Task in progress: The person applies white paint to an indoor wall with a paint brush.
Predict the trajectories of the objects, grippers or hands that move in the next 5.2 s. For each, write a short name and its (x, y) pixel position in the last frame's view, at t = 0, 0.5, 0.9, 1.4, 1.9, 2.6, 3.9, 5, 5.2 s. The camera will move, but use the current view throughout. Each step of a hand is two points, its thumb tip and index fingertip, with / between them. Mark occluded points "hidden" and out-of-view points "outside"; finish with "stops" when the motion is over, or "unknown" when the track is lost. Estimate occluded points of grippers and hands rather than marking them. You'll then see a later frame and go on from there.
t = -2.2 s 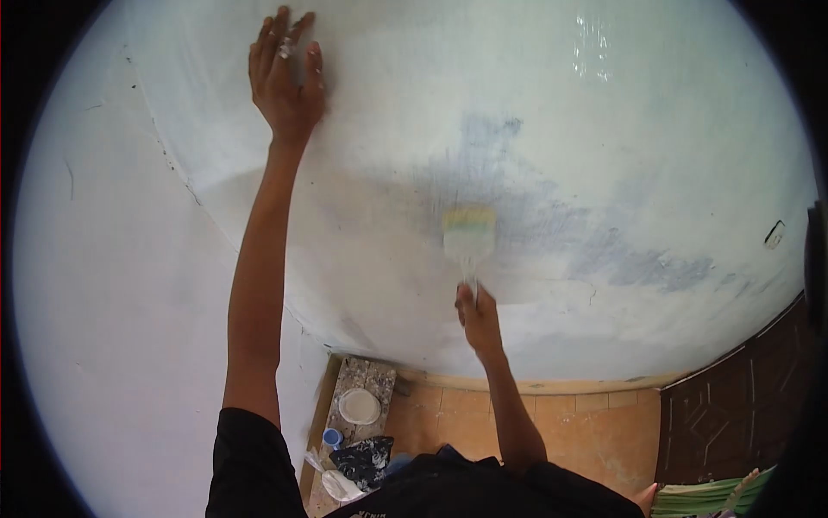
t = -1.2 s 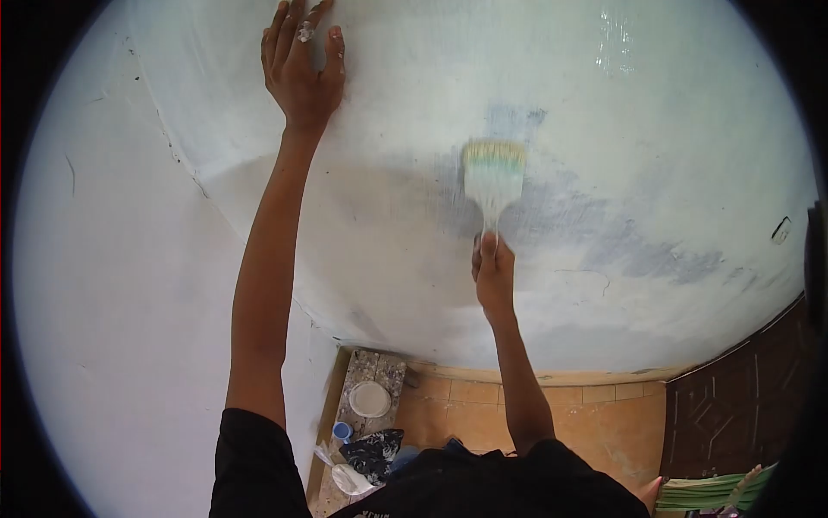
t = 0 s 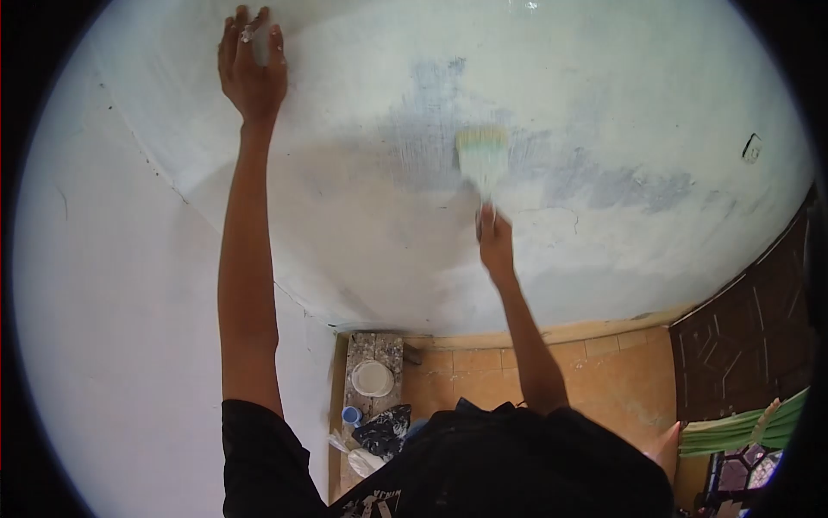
wide paint brush: (484, 163) (483, 138) (483, 124) (499, 147) (495, 168) (468, 120) (436, 214) (485, 204) (512, 105)
left hand: (278, 27)/(271, 9) outside outside outside outside outside outside outside outside
right hand: (484, 211)/(483, 234) (487, 185)/(488, 212) (491, 166)/(487, 199) (502, 194)/(501, 226) (496, 208)/(489, 236) (472, 170)/(471, 200) (450, 252)/(450, 273) (498, 243)/(495, 266) (521, 157)/(517, 187)

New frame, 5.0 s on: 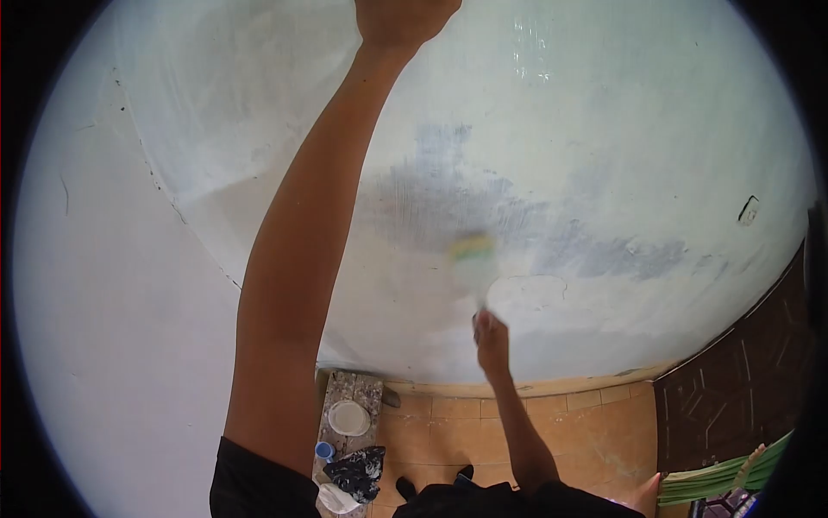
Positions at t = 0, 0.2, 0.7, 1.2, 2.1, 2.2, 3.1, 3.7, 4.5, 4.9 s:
wide paint brush: (476, 269) (513, 176) (504, 207) (494, 218) (477, 263) (485, 252) (510, 245) (497, 286) (533, 207) (514, 274)
right hand: (484, 309)/(479, 330) (515, 231)/(508, 259) (509, 253)/(499, 281) (496, 265)/(488, 292) (482, 301)/(477, 322) (492, 294)/(482, 314) (510, 284)/(502, 302) (505, 319)/(498, 337) (544, 259)/(529, 281) (522, 311)/(512, 328)

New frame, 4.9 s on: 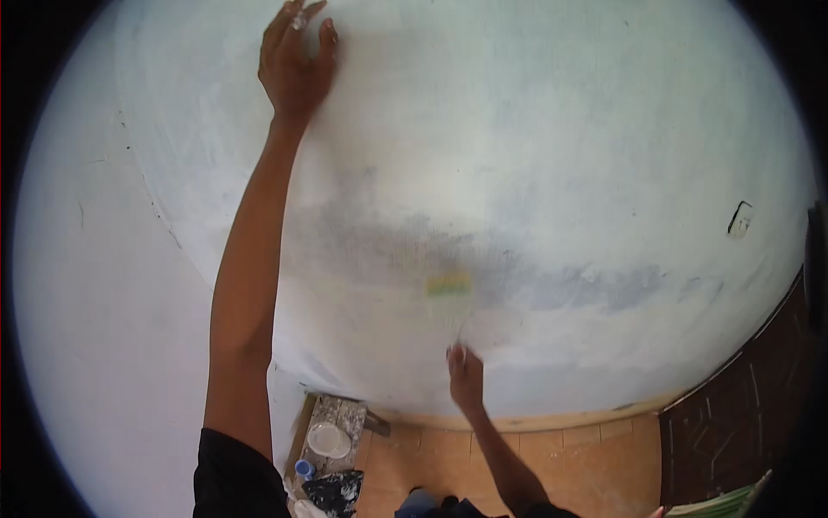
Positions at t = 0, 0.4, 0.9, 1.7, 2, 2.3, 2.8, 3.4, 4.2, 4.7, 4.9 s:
wide paint brush: (452, 307) (455, 299) (456, 265) (450, 281) (456, 274) (445, 254) (448, 272) (455, 252) (460, 296) (459, 281) (455, 321)
left hand: (320, 22)/(318, 4) (332, 29)/(322, 2) (343, 49)/(315, 13) (340, 52)/(314, 16) (341, 51)/(316, 15) (339, 51)/(317, 17) (339, 54)/(314, 21) (337, 54)/(316, 22) stops
right hand: (456, 344)/(451, 361) (455, 335)/(453, 354) (454, 306)/(448, 324) (450, 323)/(443, 342) (453, 312)/(451, 334) (443, 295)/(437, 316) (444, 312)/(439, 336) (453, 294)/(449, 320) (456, 330)/(452, 352) (454, 315)/(449, 337) (451, 352)/(447, 373)

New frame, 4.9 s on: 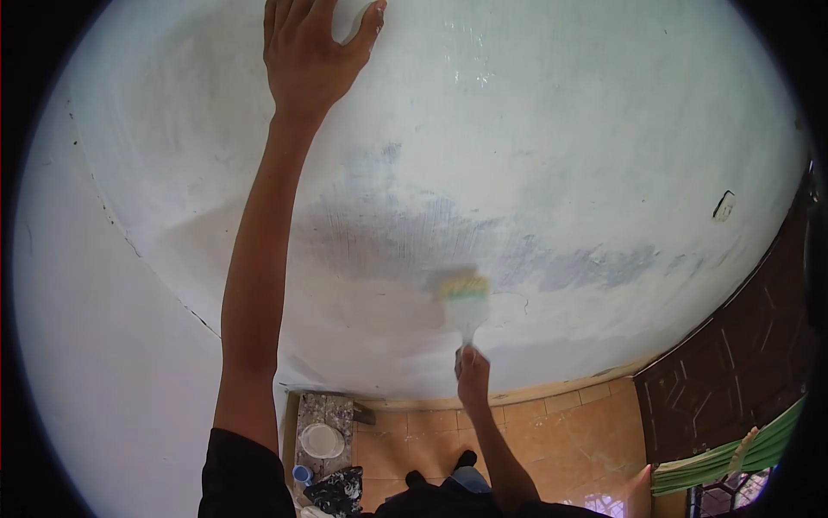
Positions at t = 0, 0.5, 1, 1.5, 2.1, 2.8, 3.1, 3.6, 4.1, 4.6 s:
wide paint brush: (467, 310) (459, 315) (452, 312) (471, 288) (460, 314) (485, 275) (471, 278) (497, 251) (496, 236) (496, 235)
right hand: (468, 343)/(463, 365) (465, 343)/(462, 365) (456, 343)/(454, 365) (472, 323)/(468, 343) (465, 345)/(461, 365) (485, 317)/(480, 341) (475, 314)/(474, 336) (494, 291)/(489, 315) (495, 278)/(489, 302) (499, 284)/(494, 308)

